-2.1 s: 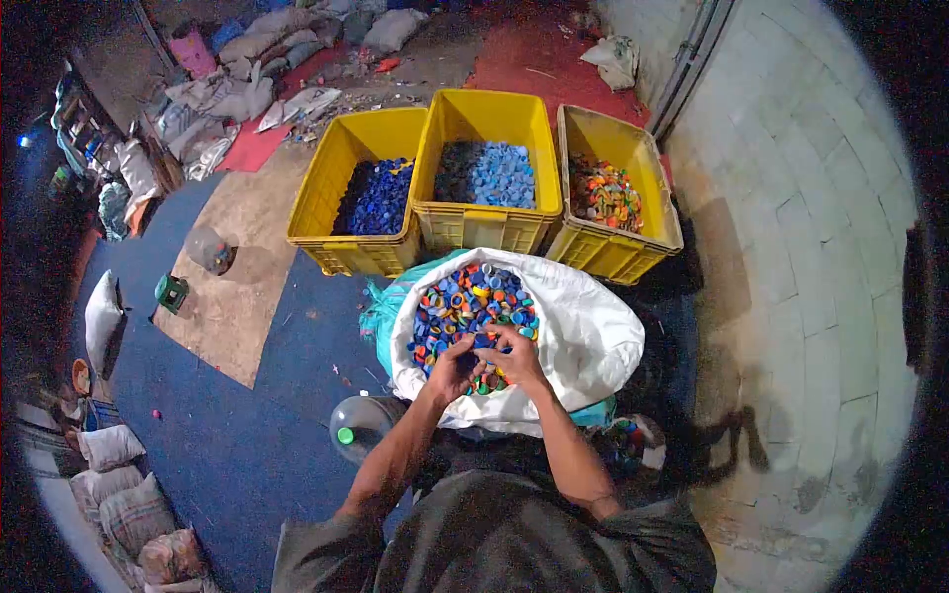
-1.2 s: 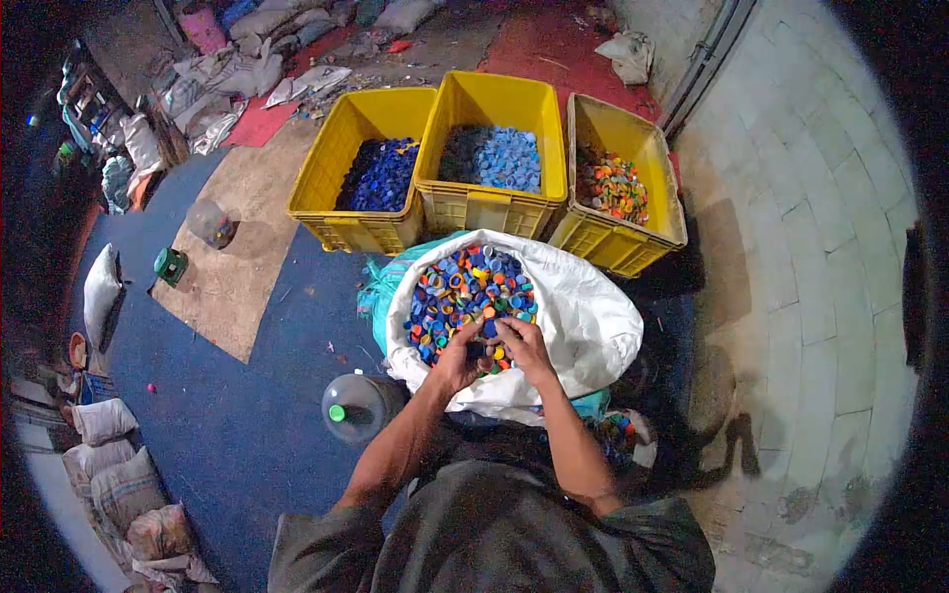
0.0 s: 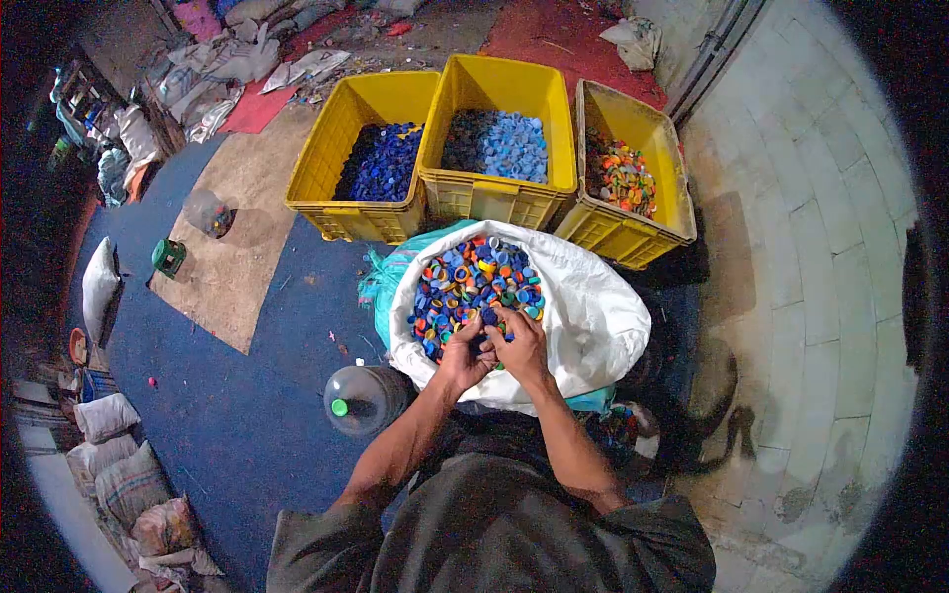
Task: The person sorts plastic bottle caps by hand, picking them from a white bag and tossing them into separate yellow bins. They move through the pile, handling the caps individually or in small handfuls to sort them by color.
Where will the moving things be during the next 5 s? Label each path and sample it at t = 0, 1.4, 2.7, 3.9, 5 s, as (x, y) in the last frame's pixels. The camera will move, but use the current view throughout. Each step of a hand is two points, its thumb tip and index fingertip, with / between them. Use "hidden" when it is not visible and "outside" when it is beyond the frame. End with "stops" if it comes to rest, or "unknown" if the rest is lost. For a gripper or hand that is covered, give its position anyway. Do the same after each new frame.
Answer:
handful of dark blue bottle caps: (477, 345) (478, 339) (470, 334) (379, 284) hidden
handful of dark blue bottle caps: (491, 317) (492, 314) (507, 312) (418, 282) hidden
left hand: (475, 315)/(486, 320) (474, 309)/(488, 317) (466, 305)/(485, 315) (362, 267)/(382, 267) (378, 368)/(386, 375)
right hand: (490, 329)/(499, 309) (489, 323)/(496, 309) (483, 315)/(501, 291) (427, 277)/(416, 265) (454, 345)/(464, 340)

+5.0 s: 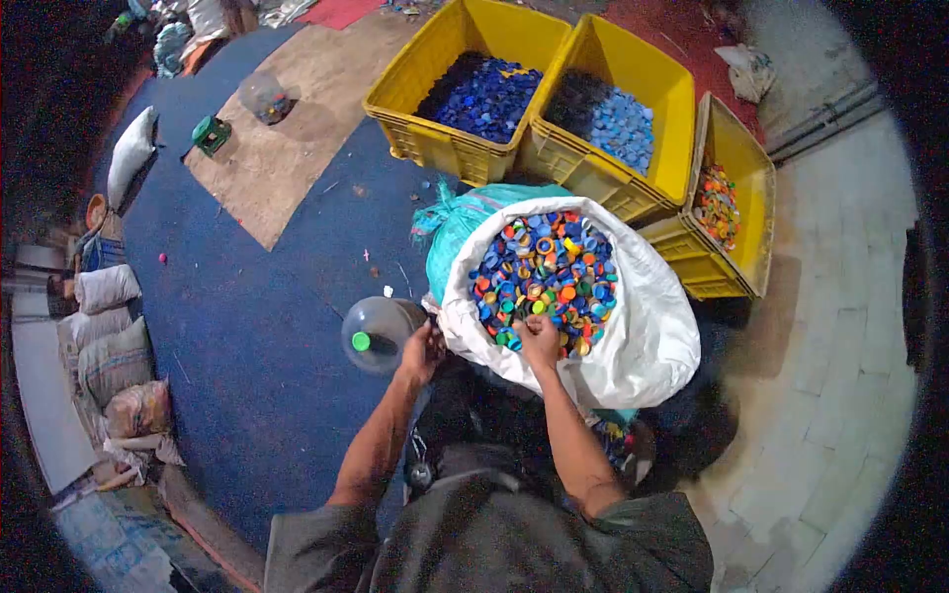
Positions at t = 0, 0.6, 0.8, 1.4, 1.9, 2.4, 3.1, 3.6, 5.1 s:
handful of light blue bottle caps: hidden hidden hidden (530, 291) (548, 347) (532, 337) (541, 334) (548, 332) (607, 338)
handful of light blue bottle caps: hidden hidden hidden hidden hidden (480, 272) (491, 261) (499, 254) (578, 310)
left hand: (426, 321)/(434, 332) (430, 363)/(436, 369) (433, 358)/(439, 364) (469, 302)/(463, 300) (485, 266)/(485, 248) (477, 274)/(477, 265) (467, 311)/(464, 311) (509, 252)/(500, 244) (582, 276)/(591, 286)
right hand: (518, 323)/(529, 319) (487, 270)/(501, 258) (485, 269)/(500, 257) (532, 294)/(530, 286) (562, 338)/(557, 339) (522, 336)/(526, 331) (493, 317)/(487, 302) (544, 335)/(546, 325) (623, 330)/(615, 327)

